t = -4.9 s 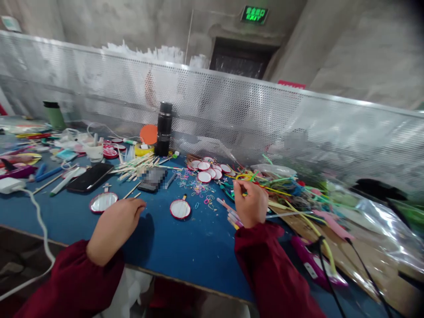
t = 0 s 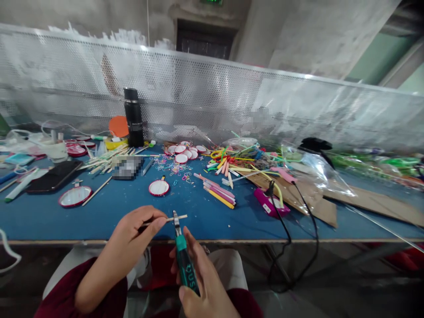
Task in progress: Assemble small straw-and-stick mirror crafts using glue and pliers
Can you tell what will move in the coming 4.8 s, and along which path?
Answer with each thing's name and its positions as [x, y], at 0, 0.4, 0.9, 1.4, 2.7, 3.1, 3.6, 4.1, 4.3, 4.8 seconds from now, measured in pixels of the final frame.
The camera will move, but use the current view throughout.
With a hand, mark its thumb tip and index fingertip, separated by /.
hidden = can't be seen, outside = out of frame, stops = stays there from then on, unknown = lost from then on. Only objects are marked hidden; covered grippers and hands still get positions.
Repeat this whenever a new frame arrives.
green-handled cutting pliers: [183, 253] [183, 256] [184, 244] [181, 245] [184, 247] [183, 246] [183, 245] [183, 245] [188, 243] [188, 198]
thin wooden stick: [167, 220] [169, 222] [166, 214] [169, 216] [169, 216] [169, 215] [170, 215] [170, 215] [175, 215] [171, 184]
left hand: [165, 217]/[167, 225] [156, 213]/[164, 214] [171, 211]/[161, 228] [172, 214]/[167, 224] [171, 214]/[170, 219] [170, 214]/[170, 219] [170, 214]/[170, 218] [172, 215]/[171, 218] [171, 217]/[175, 218] [169, 189]/[168, 185]
right hand: [180, 294]/[185, 232] [179, 291]/[180, 241] [183, 282]/[178, 237] [180, 276]/[176, 233] [179, 276]/[181, 233] [178, 276]/[182, 234] [178, 272]/[179, 233] [177, 275]/[177, 232] [189, 275]/[184, 234] [180, 210]/[184, 206]

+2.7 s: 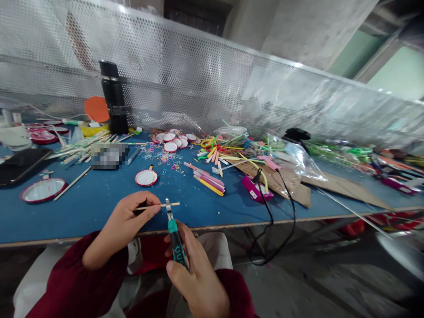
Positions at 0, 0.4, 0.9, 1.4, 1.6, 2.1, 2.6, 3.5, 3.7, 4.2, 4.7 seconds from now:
green-handled cutting pliers: [174, 236] [173, 236] [174, 235] [173, 235] [179, 232] [178, 187] [178, 184] [177, 194] [176, 194] [175, 194] [185, 187]
thin wooden stick: [158, 206] [158, 206] [159, 206] [159, 205] [164, 205] [160, 173] [161, 173] [150, 178] [149, 179] [150, 177] [125, 177]
short wooden stick piece: hidden hidden hidden hidden hidden hidden hidden [163, 170] [159, 169] [148, 169] [138, 168]
left hand: [160, 204]/[159, 209] [159, 204]/[159, 209] [159, 204]/[159, 208] [161, 205]/[161, 208] [160, 207]/[164, 208] [157, 178]/[157, 174] [157, 178]/[156, 181] [163, 171]/[167, 167] [166, 173]/[168, 177] [165, 171]/[168, 176] [138, 168]/[138, 170]
right hand: [169, 264]/[172, 222] [168, 264]/[172, 223] [169, 260]/[170, 222] [167, 264]/[167, 222] [180, 263]/[174, 223] [170, 199]/[174, 195] [173, 197]/[178, 193] [175, 204]/[178, 190] [175, 206]/[177, 190] [176, 202]/[178, 192] [182, 196]/[190, 181]

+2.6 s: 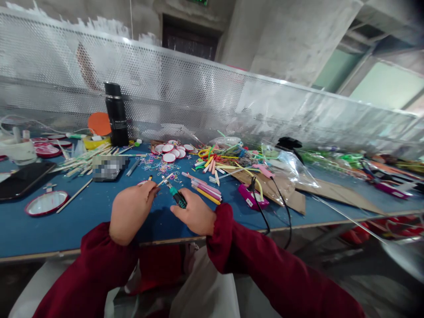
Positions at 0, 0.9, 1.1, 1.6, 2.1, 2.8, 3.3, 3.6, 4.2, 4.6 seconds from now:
green-handled cutting pliers: [176, 194] [175, 204] [174, 204] [173, 204] [183, 197] [196, 194] [196, 194] [196, 194] [184, 198] [184, 199]
thin wooden stick: [160, 184] [149, 189] [149, 189] [149, 188] [125, 188] [93, 188] stops
short wooden stick piece: hidden [162, 180] [158, 180] [147, 180] [138, 180] [159, 200] [158, 198] [159, 201] [155, 196] [153, 194]
left hand: [156, 188]/[155, 191] [161, 181]/[166, 177] [164, 184]/[166, 188] [164, 182]/[166, 187] [138, 179]/[138, 181] [158, 199]/[156, 193] [156, 200]/[155, 195] [157, 201]/[158, 202] [154, 199]/[153, 198] [151, 195]/[154, 195]
right hand: [172, 206]/[177, 202] [173, 213]/[176, 200] [173, 216]/[175, 200] [174, 212]/[176, 201] [181, 206]/[188, 190] [164, 199]/[161, 196] [164, 198]/[163, 200] [162, 200]/[162, 200] [182, 207]/[188, 194] [188, 209]/[191, 193]

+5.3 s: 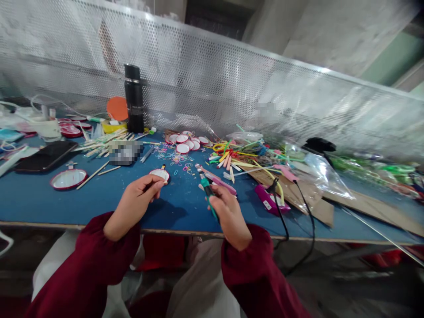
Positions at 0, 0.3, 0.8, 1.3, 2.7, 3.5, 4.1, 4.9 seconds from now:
green-handled cutting pliers: [208, 193] [199, 200] [186, 202] [179, 206] [181, 213] [180, 212] [179, 212] [181, 217]
short wooden stick piece: [164, 183] [162, 181] [161, 182] [161, 185] [160, 191] [160, 188] [160, 191] [160, 194]
left hand: [163, 181]/[164, 186] [162, 181]/[162, 183] [160, 178]/[162, 188] [161, 182]/[162, 190] [162, 187]/[164, 195] [161, 187]/[161, 190] [160, 191]/[161, 192] [162, 194]/[162, 195]
right hand: [209, 195]/[206, 188] [198, 210]/[191, 193] [192, 219]/[189, 187] [184, 222]/[184, 190] [181, 224]/[181, 200] [182, 228]/[186, 196] [180, 227]/[182, 197] [184, 229]/[182, 204]

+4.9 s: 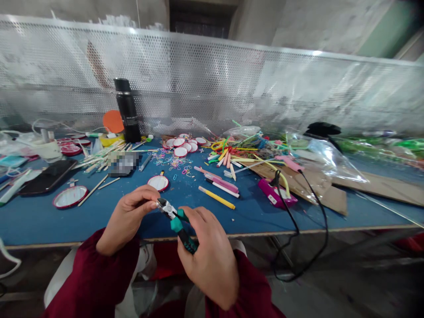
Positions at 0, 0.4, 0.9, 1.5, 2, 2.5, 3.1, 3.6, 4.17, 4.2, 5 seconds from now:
green-handled cutting pliers: [179, 223] [180, 224] [177, 223] [176, 224] [176, 224] [175, 224] [177, 223] [178, 222] [182, 218] [182, 217] [183, 208]
left hand: [158, 202]/[158, 203] [159, 202]/[159, 203] [157, 199]/[155, 199] [158, 201]/[154, 202] [157, 201]/[154, 203] [157, 202]/[153, 202] [157, 202]/[154, 202] [159, 202]/[156, 202] [160, 199]/[161, 198] [160, 198]/[162, 196] [166, 194]/[167, 200]
right hand: [184, 236]/[180, 210] [184, 233]/[179, 214] [181, 236]/[181, 204] [179, 236]/[179, 206] [179, 235]/[179, 206] [178, 233]/[179, 206] [180, 231]/[181, 205] [182, 229]/[182, 204] [178, 226]/[185, 205] [178, 226]/[186, 205] [177, 218]/[187, 197]

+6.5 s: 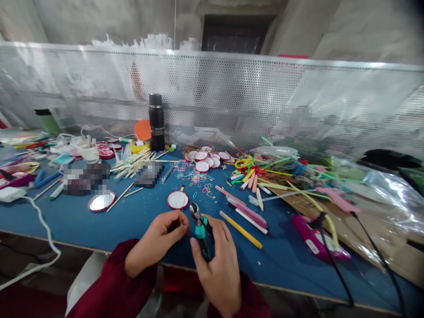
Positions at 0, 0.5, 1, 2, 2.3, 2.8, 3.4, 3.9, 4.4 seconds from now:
green-handled cutting pliers: [201, 231] [200, 233] [203, 231] [208, 227] [200, 235] [195, 237] [196, 238] stops
short wooden stick piece: hidden hidden [183, 215] [177, 213] [174, 208] [175, 213] stops
left hand: [190, 226]/[187, 231] [190, 223]/[188, 236] [185, 216]/[188, 210] [176, 211]/[172, 210] [173, 208]/[170, 202] [175, 213]/[174, 208] [178, 214]/[175, 209] [177, 215]/[175, 210] [176, 217]/[169, 213]
right hand: [195, 236]/[203, 218] [196, 239]/[204, 218] [196, 237]/[204, 217] [198, 236]/[208, 216] [196, 243]/[204, 221] [194, 245]/[199, 220] [197, 247]/[200, 222] [199, 246]/[198, 224] [193, 248]/[202, 226]

